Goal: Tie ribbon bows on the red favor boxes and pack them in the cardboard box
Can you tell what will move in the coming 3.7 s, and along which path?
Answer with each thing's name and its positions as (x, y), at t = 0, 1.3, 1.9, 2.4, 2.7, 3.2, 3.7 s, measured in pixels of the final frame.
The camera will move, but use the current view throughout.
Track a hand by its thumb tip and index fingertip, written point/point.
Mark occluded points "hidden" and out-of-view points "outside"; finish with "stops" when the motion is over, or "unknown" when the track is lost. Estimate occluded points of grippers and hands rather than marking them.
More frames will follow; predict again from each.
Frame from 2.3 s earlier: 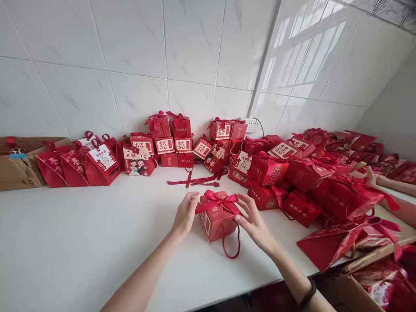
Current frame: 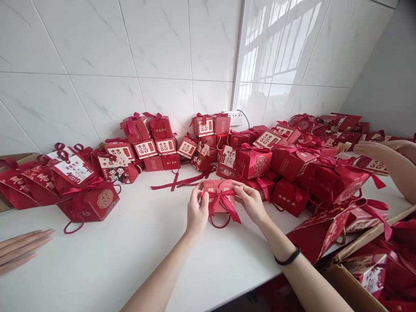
red hexagonal favor box with gold print and bow: (218, 197) (216, 194) (220, 184) (234, 187) (318, 264) outside outside
left hand: (206, 190)/(205, 198) (216, 192)/(198, 179) (210, 189)/(197, 179) (207, 199)/(206, 205) (213, 209)/(210, 220) (217, 211)/(211, 222) (216, 213)/(210, 221)
right hand: (235, 185)/(234, 196) (221, 217)/(225, 176) (221, 204)/(236, 170) (233, 206)/(260, 175) outside/(386, 246) unknown

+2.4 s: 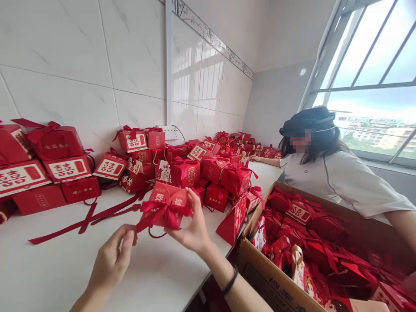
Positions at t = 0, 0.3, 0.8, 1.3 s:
red hexagonal favor box with gold print and bow: (167, 206) (227, 251) (322, 228) (323, 231)
left hand: (135, 230)/(135, 238) (144, 240)/(142, 254) (150, 240)/(145, 256) (151, 241)/(144, 255)
right hand: (167, 227)/(188, 188) (236, 288)/(255, 219) (327, 252)/(353, 210) (327, 250)/(347, 215)

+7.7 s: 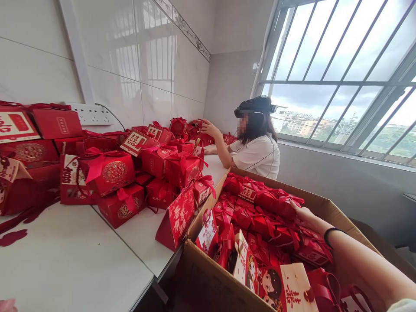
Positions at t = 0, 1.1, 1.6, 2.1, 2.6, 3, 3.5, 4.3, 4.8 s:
red favor box with bow and cord handle: (184, 170) (184, 170) (184, 170) (184, 170) (184, 170) (184, 170) (183, 171) (54, 221) outside

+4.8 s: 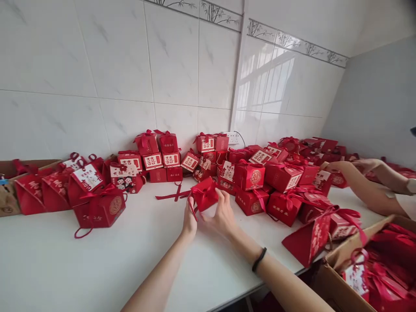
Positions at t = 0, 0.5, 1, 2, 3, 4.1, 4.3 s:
red favor box with bow and cord handle: (205, 194) (217, 201) (212, 200) (206, 203) (214, 204) (241, 228) (274, 252)
right hand: (201, 212)/(216, 188) (229, 194)/(231, 202) (228, 198)/(228, 203) (225, 204)/(226, 207) (228, 200)/(231, 205) (254, 261)/(266, 207) (297, 297)/(314, 231)

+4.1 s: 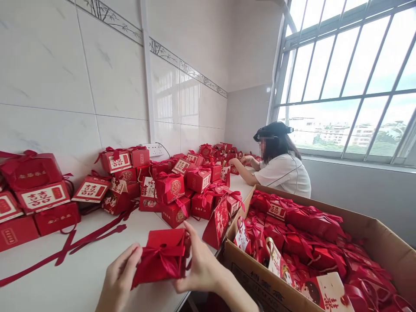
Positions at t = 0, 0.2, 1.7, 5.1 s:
red favor box with bow and cord handle: (164, 255) (192, 263) (297, 259) hidden
left hand: (145, 251)/(136, 263) (165, 255)/(155, 278) (266, 284)/(235, 216) (197, 282)/(206, 256)
right hand: (175, 287)/(181, 220) (205, 298)/(210, 228) (312, 293)/(317, 214) (257, 191)/(259, 191)

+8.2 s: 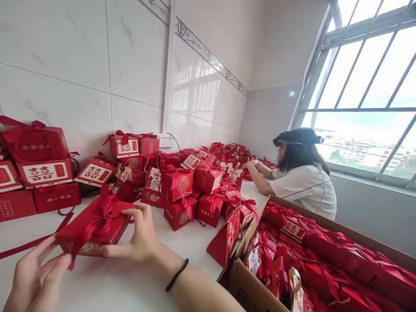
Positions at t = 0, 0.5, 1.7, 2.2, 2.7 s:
red favor box with large ribbon bow: (96, 227) (100, 228) (112, 236) (114, 240) (109, 244)
right hand: (93, 262)/(120, 211) (104, 257)/(121, 212) (132, 220)/(127, 231) (125, 224)/(136, 231) (123, 229)/(134, 232)

